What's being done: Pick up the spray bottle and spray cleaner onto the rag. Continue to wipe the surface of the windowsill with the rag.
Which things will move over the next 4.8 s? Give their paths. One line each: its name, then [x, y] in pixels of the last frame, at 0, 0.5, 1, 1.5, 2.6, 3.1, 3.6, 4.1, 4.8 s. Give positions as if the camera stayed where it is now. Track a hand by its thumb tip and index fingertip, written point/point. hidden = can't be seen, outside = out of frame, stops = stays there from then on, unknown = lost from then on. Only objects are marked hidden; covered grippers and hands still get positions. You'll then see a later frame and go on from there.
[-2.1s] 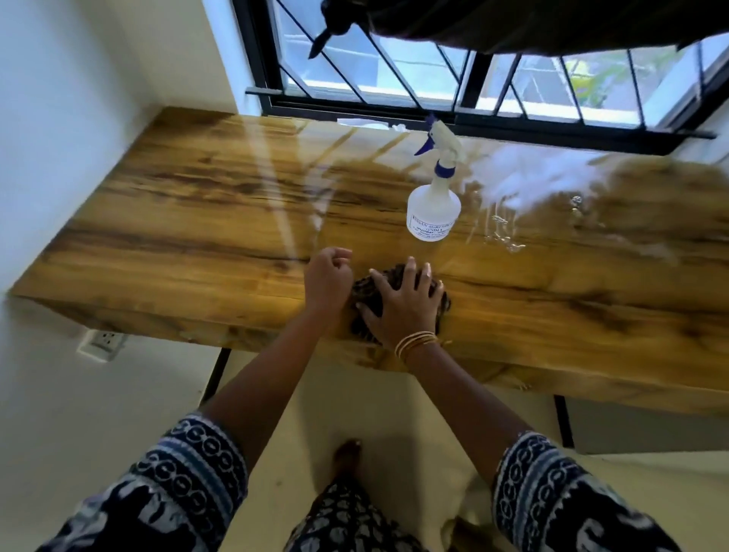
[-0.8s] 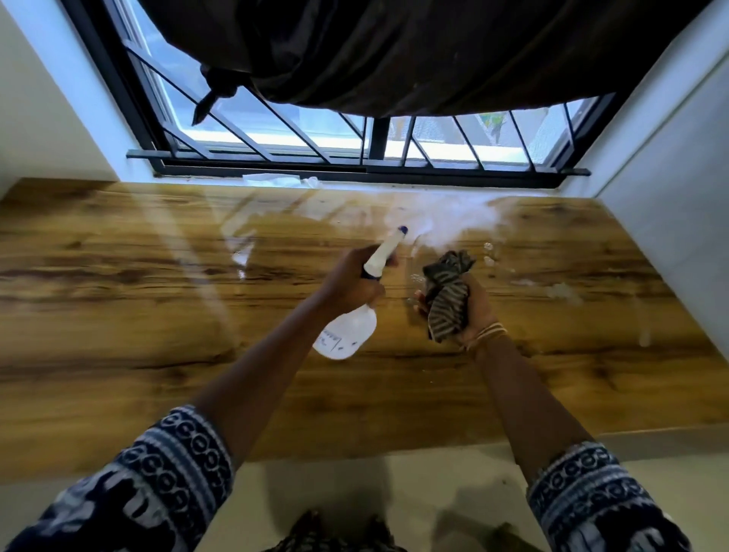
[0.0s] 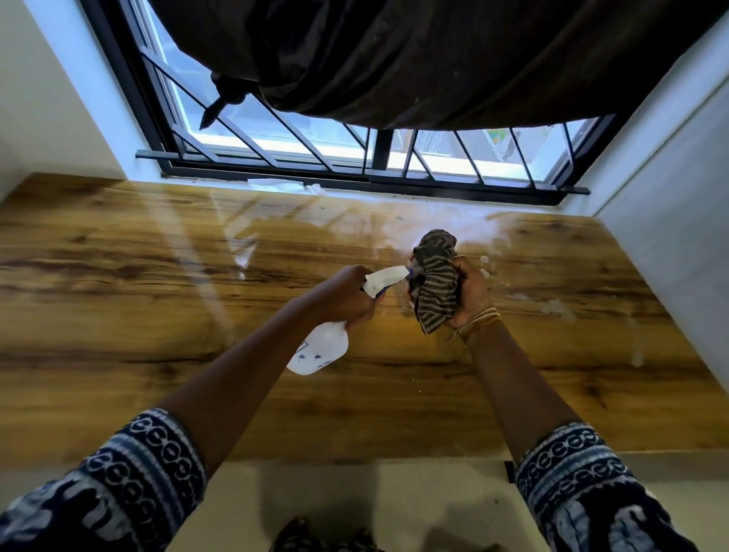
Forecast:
dark striped rag: [434, 281] [414, 279] [323, 260] [294, 250] [421, 229] [344, 198] [281, 219] [442, 229] [462, 260]
white spray bottle with blue trigger: [333, 328] [312, 330] [186, 257] [167, 233] stops
left hand: [361, 318]/[378, 307] [346, 312]/[362, 302] [190, 239]/[194, 207] [169, 210]/[164, 177] [267, 284]/[260, 267] [288, 268]/[270, 247] [286, 268]/[270, 248] [316, 304]/[304, 279] [314, 350]/[306, 320]
right hand: [448, 262]/[412, 262] [423, 256]/[392, 255] [317, 229]/[302, 243] [289, 223]/[280, 236] [413, 241]/[426, 231] [349, 212]/[343, 195] [295, 238]/[285, 221] [442, 246]/[441, 229] [456, 282]/[456, 262]

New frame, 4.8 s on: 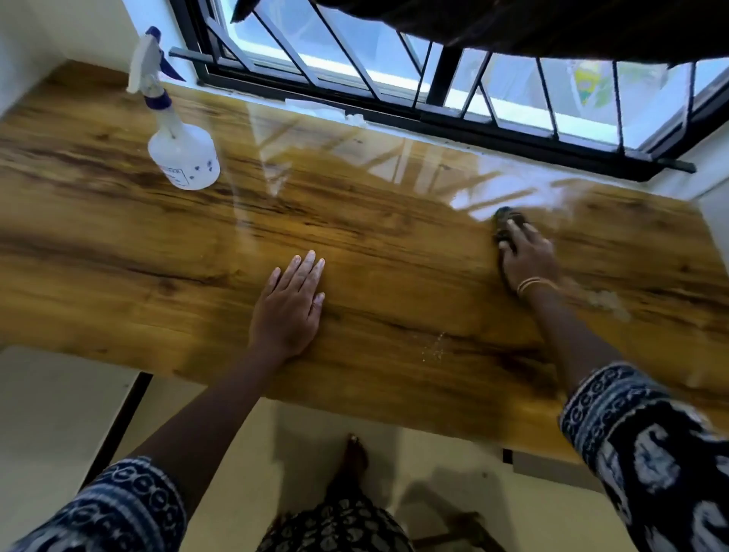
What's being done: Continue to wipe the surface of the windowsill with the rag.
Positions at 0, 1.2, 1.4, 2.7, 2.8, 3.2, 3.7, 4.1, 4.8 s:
dark striped rag: [508, 228] [144, 320] [314, 322] [516, 231] [511, 229] [711, 289] [495, 187] [679, 202] [587, 183]
left hand: [318, 296]/[316, 263] [139, 376]/[132, 337] [179, 378]/[168, 336] [477, 253]/[468, 219] [476, 241]/[471, 210] [474, 222]/[471, 193] [468, 204]/[465, 177] [467, 197]/[461, 171] [465, 198]/[460, 172]
right hand: [494, 252]/[501, 230] [178, 354]/[170, 325] [337, 357]/[341, 327] [505, 259]/[515, 241] [517, 254]/[523, 235] [694, 286]/[720, 286] [509, 205]/[504, 185] [641, 180]/[598, 201] [593, 202]/[601, 186]

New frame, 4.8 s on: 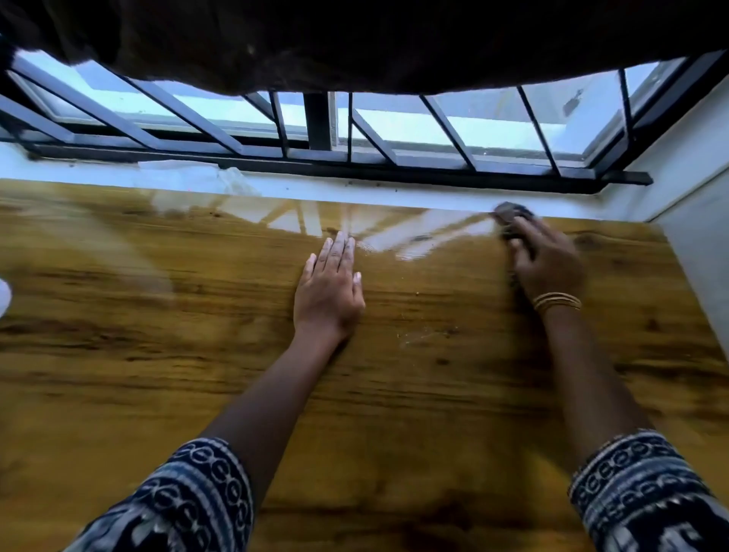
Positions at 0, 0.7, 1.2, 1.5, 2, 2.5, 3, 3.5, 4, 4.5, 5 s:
dark striped rag: [515, 222] [371, 344] [292, 546] outside outside outside outside outside [344, 385] [357, 287] [274, 269]
left hand: [355, 275]/[347, 238] [319, 367]/[330, 327] [229, 550]/[245, 494] outside outside outside outside [242, 515]/[242, 467] [237, 362]/[231, 331] [231, 370]/[230, 338] [230, 369]/[228, 334]
right hand: [525, 247]/[533, 224] [386, 378]/[376, 344] outside/[291, 535] outside outside outside outside outside/[252, 475] [319, 331]/[353, 296] [344, 255]/[344, 224] [247, 280]/[245, 238]

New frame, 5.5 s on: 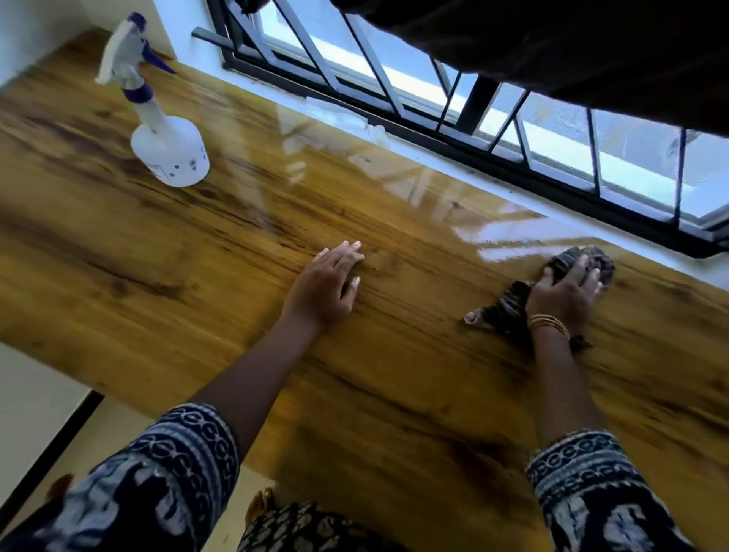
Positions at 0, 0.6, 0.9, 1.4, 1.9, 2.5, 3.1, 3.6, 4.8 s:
dark striped rag: [547, 296] [271, 299] [184, 406] [266, 509] [584, 484] [606, 309] outside [722, 297] outside
left hand: [352, 281]/[358, 258] [183, 357]/[184, 326] [111, 405]/[113, 370] [195, 422]/[212, 389] [449, 401]/[463, 379] [547, 305]/[548, 290] [536, 299]/[537, 272] stops
right hand: [549, 272]/[586, 262] [243, 295]/[238, 255] [169, 417]/[138, 379] [248, 505]/[270, 434] [675, 460]/[623, 416] [563, 310]/[575, 284] [690, 311]/[697, 294] [708, 302]/[717, 282] [727, 310]/outside

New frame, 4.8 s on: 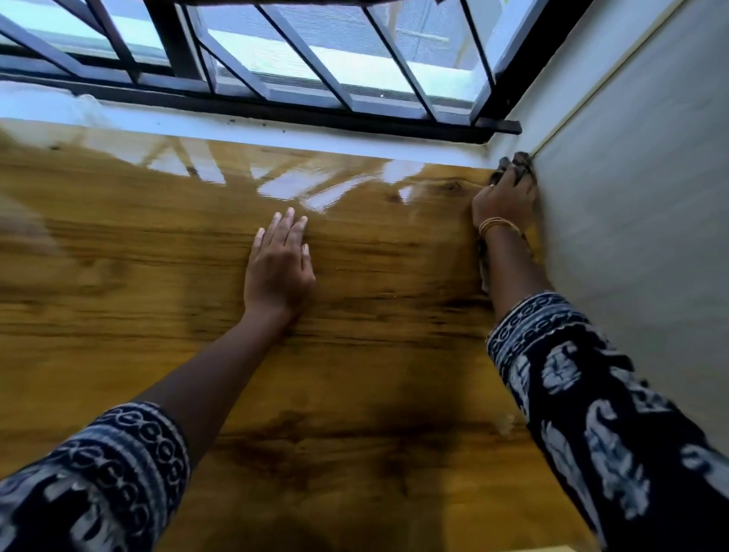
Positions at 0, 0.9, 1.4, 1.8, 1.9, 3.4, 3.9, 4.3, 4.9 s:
dark striped rag: [513, 176] [559, 428] [583, 521] [564, 476] [557, 461] [468, 274] [394, 265] [406, 244] [381, 213]
left hand: [301, 247]/[299, 218] [315, 364]/[326, 327] [304, 425]/[319, 385] [302, 426]/[317, 388] [303, 424]/[319, 387] [304, 414]/[319, 379] [284, 388]/[281, 344] [265, 371]/[256, 327] [267, 371]/[257, 327]
right hand: [495, 190]/[514, 173] [531, 433]/[580, 429] [542, 517]/[596, 525] [543, 479]/[597, 465] [522, 449]/[570, 439] [461, 262]/[483, 236] [418, 245]/[414, 209] [384, 238]/[393, 208] [373, 202]/[371, 167]

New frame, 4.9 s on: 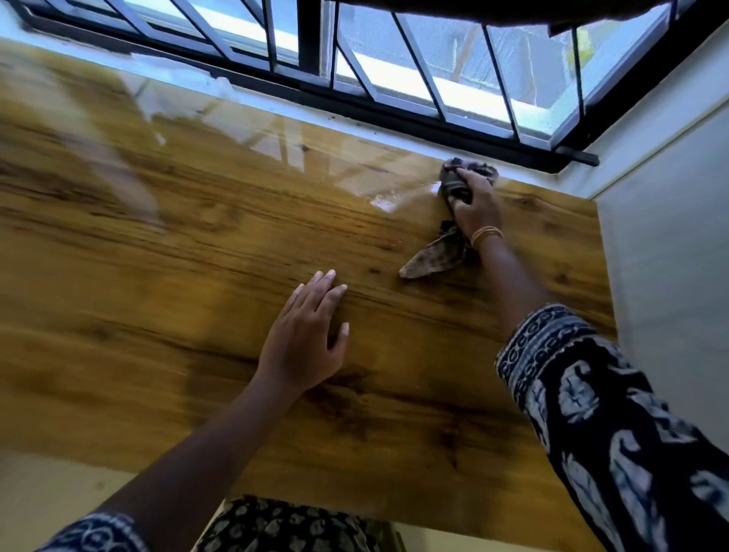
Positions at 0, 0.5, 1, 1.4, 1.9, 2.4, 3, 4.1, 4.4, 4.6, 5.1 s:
dark striped rag: [456, 214] [388, 260] [356, 356] [453, 311] [381, 346] [217, 423] [429, 450] [58, 353] outside outside outside
left hand: [341, 326]/[340, 286] [340, 325]/[338, 286] [291, 368]/[305, 340] [280, 374]/[295, 346] [275, 378]/[291, 350] [170, 453]/[194, 409] [169, 458]/[191, 413] outside outside outside outside
right hand: [451, 202]/[455, 171] [409, 271]/[371, 244] [377, 381]/[341, 345] [471, 301]/[463, 263] [404, 348]/[362, 308] [256, 456]/[224, 403] [420, 459]/[440, 420] [40, 386]/[61, 339] outside outside outside

